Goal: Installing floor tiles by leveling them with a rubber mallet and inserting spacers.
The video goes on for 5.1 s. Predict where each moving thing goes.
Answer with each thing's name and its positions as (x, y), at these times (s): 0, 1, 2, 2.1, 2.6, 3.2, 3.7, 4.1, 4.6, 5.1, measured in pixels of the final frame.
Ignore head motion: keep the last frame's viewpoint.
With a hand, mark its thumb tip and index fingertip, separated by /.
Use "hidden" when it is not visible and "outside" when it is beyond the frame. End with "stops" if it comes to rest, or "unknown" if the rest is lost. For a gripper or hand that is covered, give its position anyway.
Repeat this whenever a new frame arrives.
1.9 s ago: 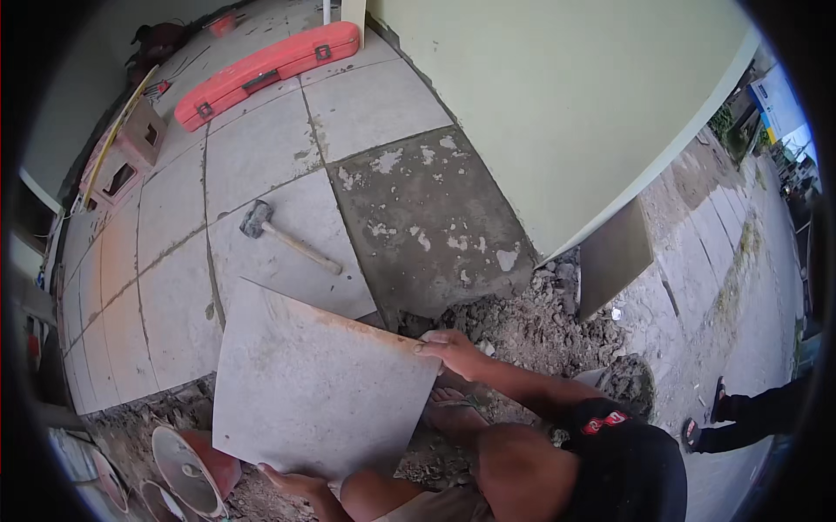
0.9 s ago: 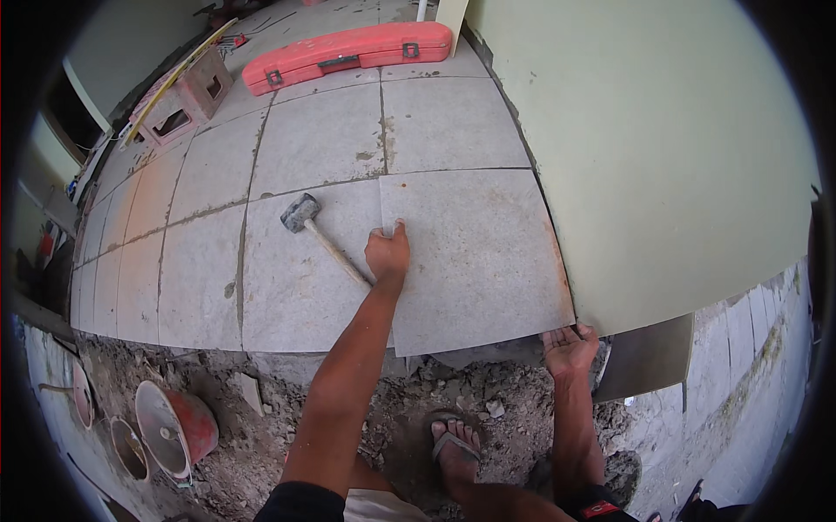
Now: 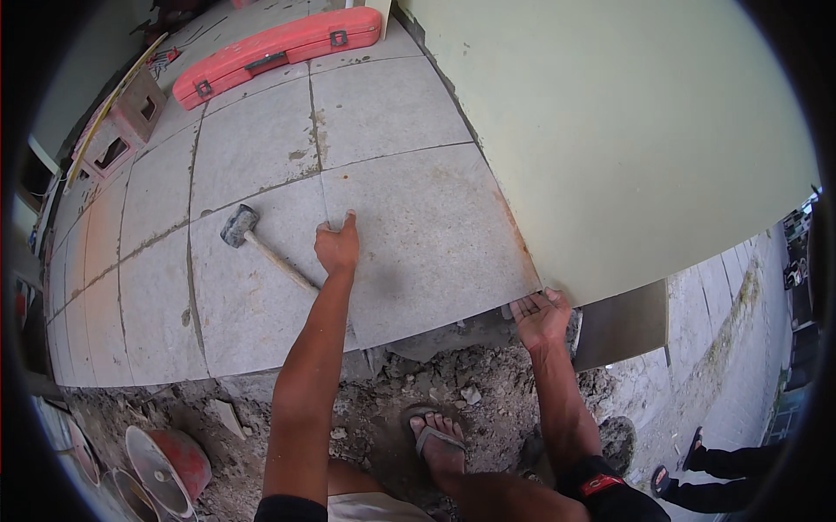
rubber mallet with wooden handle: (261, 248) (261, 248) (261, 248) (261, 248) (261, 248) (261, 248) (266, 247) (269, 245) (424, 226) (501, 174)
left hand: (352, 213)/(329, 227) (344, 228)/(331, 250) (351, 253)/(335, 220) (349, 255)/(334, 221) (349, 265)/(334, 227) (346, 268)/(330, 226) (268, 243)/(238, 243) (283, 242)/(257, 244) (396, 272)/(380, 236) unknown
right hand: (549, 289)/(529, 283) (562, 298)/(532, 300) (413, 196)/(440, 153) (412, 187)/(440, 142) (429, 206)/(459, 179) (434, 206)/(468, 187) (335, 325)/(346, 286) (304, 290)/(313, 255) (433, 267)/(428, 277) (491, 222)/(479, 224)

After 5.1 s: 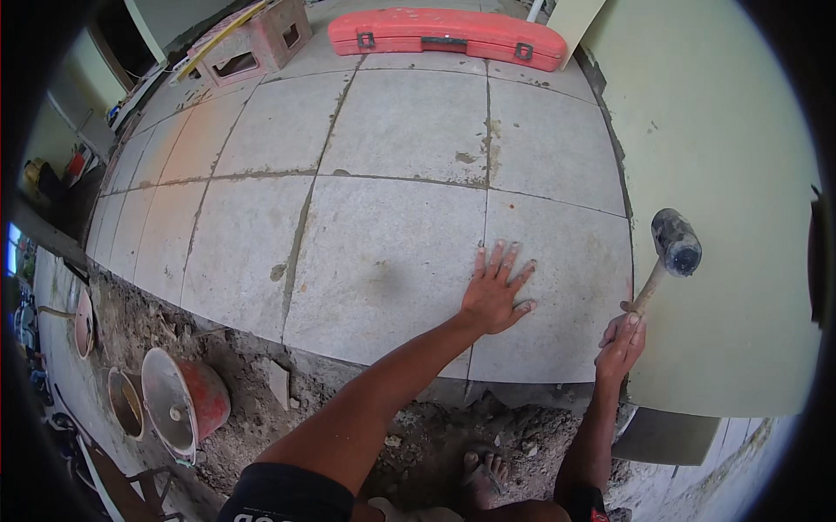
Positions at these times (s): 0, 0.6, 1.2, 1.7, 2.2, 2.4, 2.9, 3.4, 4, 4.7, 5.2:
rubber mallet with wooden handle: (656, 275) (618, 277) (600, 284) (621, 281) (624, 287) (618, 300) (613, 284) (614, 274) (609, 275) (594, 182) (605, 189)
right hand: (631, 314)/(617, 308) (606, 315)/(600, 327) (587, 324)/(583, 334) (616, 307)/(590, 319) (613, 308)/(585, 321) (607, 322)/(585, 332) (610, 322)/(604, 332) (599, 311)/(596, 321) (601, 314)/(595, 323) (597, 194)/(588, 206) (597, 205)/(588, 221)

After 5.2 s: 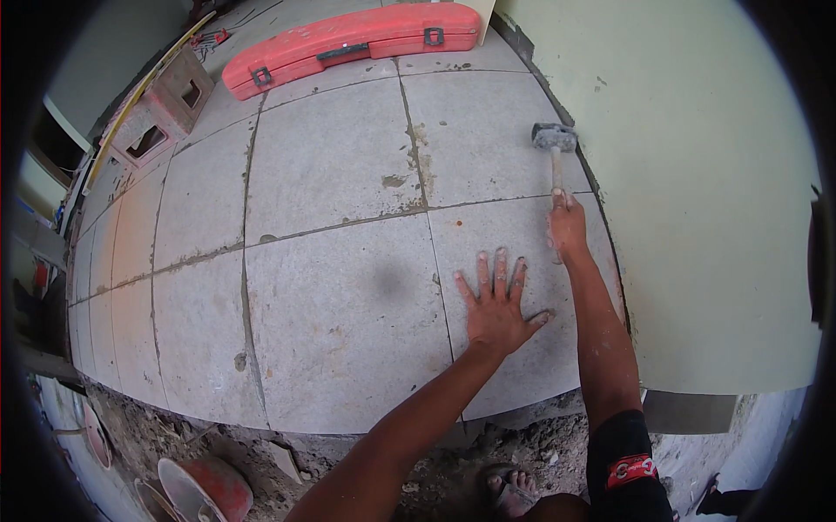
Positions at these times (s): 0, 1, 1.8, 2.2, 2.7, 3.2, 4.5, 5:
rubber mallet with wooden handle: (556, 167) (601, 246) (584, 284) (575, 282) (607, 280) (603, 279) (479, 391) (366, 306)
right hand: (553, 188)/(547, 207) (591, 293)/(592, 298) (584, 337)/(585, 337) (578, 331)/(579, 327) (594, 323)/(591, 328) (589, 330)/(586, 327) (495, 404)/(494, 388) (400, 321)/(400, 297)

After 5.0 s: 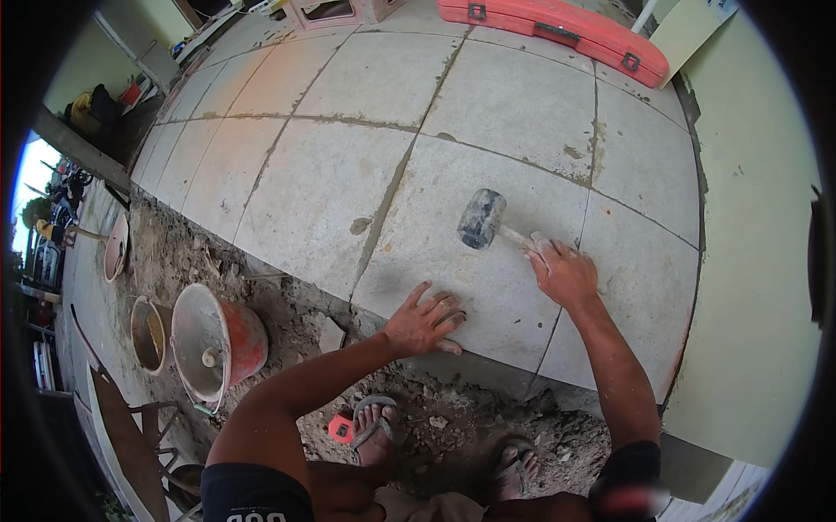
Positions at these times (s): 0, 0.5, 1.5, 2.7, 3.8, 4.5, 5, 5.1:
rubber mallet with wooden handle: (509, 235) (526, 221) (563, 193) (539, 205) (628, 399) (613, 393) (629, 408) (631, 416)
left hand: (458, 353)/(458, 319) (458, 351)/(460, 317) (452, 353)/(454, 318) (449, 349)/(450, 314) (442, 338)/(449, 303) (599, 368)/(614, 322) stops
right hand: (533, 262)/(540, 243) (543, 244)/(553, 239) (568, 197)/(542, 208) (540, 225)/(539, 239) (620, 419)/(606, 427) (603, 411)/(596, 419) (622, 430)/(617, 428) (621, 428)/(617, 425)

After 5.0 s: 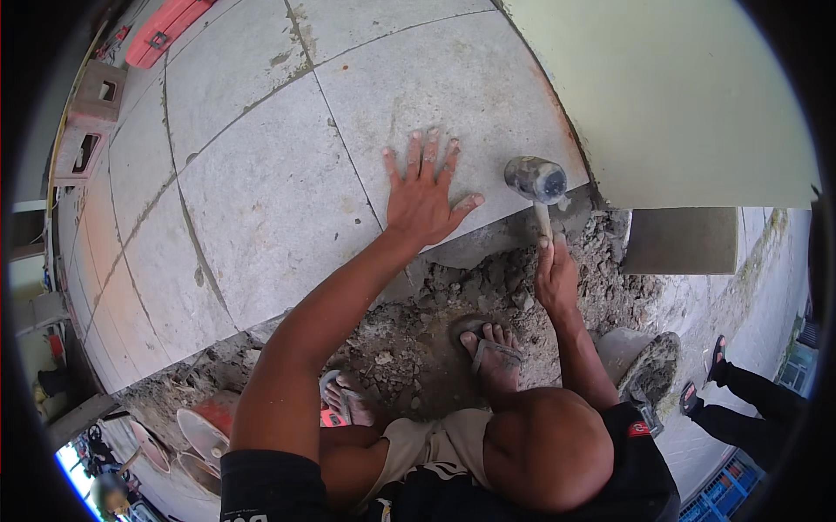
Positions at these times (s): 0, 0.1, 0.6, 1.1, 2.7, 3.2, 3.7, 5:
rubber mallet with wooden handle: (542, 215) (553, 221) (546, 217) (516, 208) (501, 214) (545, 160) (510, 120) (494, 67)
left hand: (478, 199)/(451, 143) (473, 197)/(446, 142) (463, 196)/(448, 144) (455, 195)/(438, 143) (447, 191)/(436, 143) (456, 175)/(438, 125) unknown
right hand: (553, 244)/(549, 243) (549, 243)/(546, 241) (548, 244)/(547, 247) (534, 243)/(536, 244) (524, 267)/(522, 274) (549, 231)/(540, 246) (536, 171)/(538, 184) (506, 116)/(510, 129)

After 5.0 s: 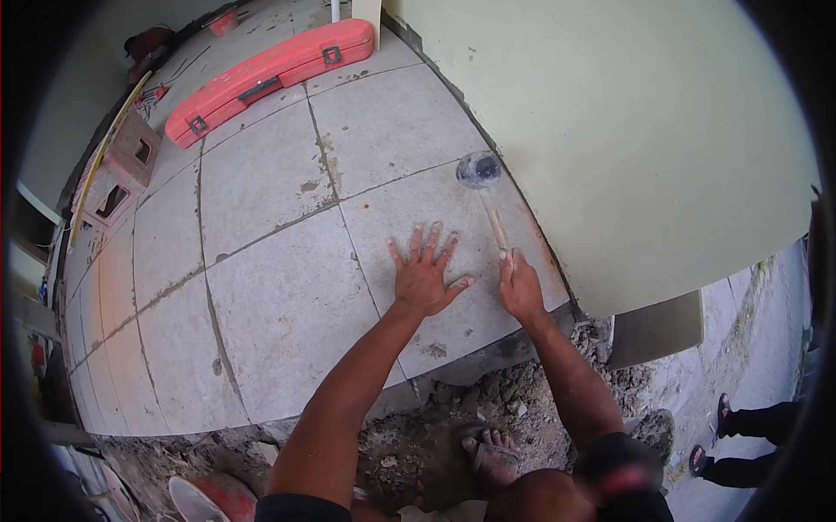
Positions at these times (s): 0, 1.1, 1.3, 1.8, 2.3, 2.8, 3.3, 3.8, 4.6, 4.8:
rubber mallet with wooden handle: (491, 209) (498, 229) (494, 247) (536, 304) (541, 332) (529, 350) (511, 308) (498, 241) (499, 215) (477, 225)
left hand: (472, 281)/(451, 235) (469, 278)/(449, 234) (470, 278)/(449, 235) (458, 271)/(445, 236) (463, 268)/(447, 233) (457, 272)/(442, 236) (452, 269)/(439, 235) (456, 272)/(440, 237) (471, 273)/(450, 234) (464, 272)/(443, 233)
right hand: (500, 253)/(504, 263) (513, 277)/(516, 289) (520, 284)/(518, 297) (538, 344)/(538, 352) (542, 369)/(541, 378) (532, 386)/(535, 386) (527, 354)/(532, 358) (521, 285)/(526, 296) (514, 263)/(520, 274) (504, 258)/(511, 269)

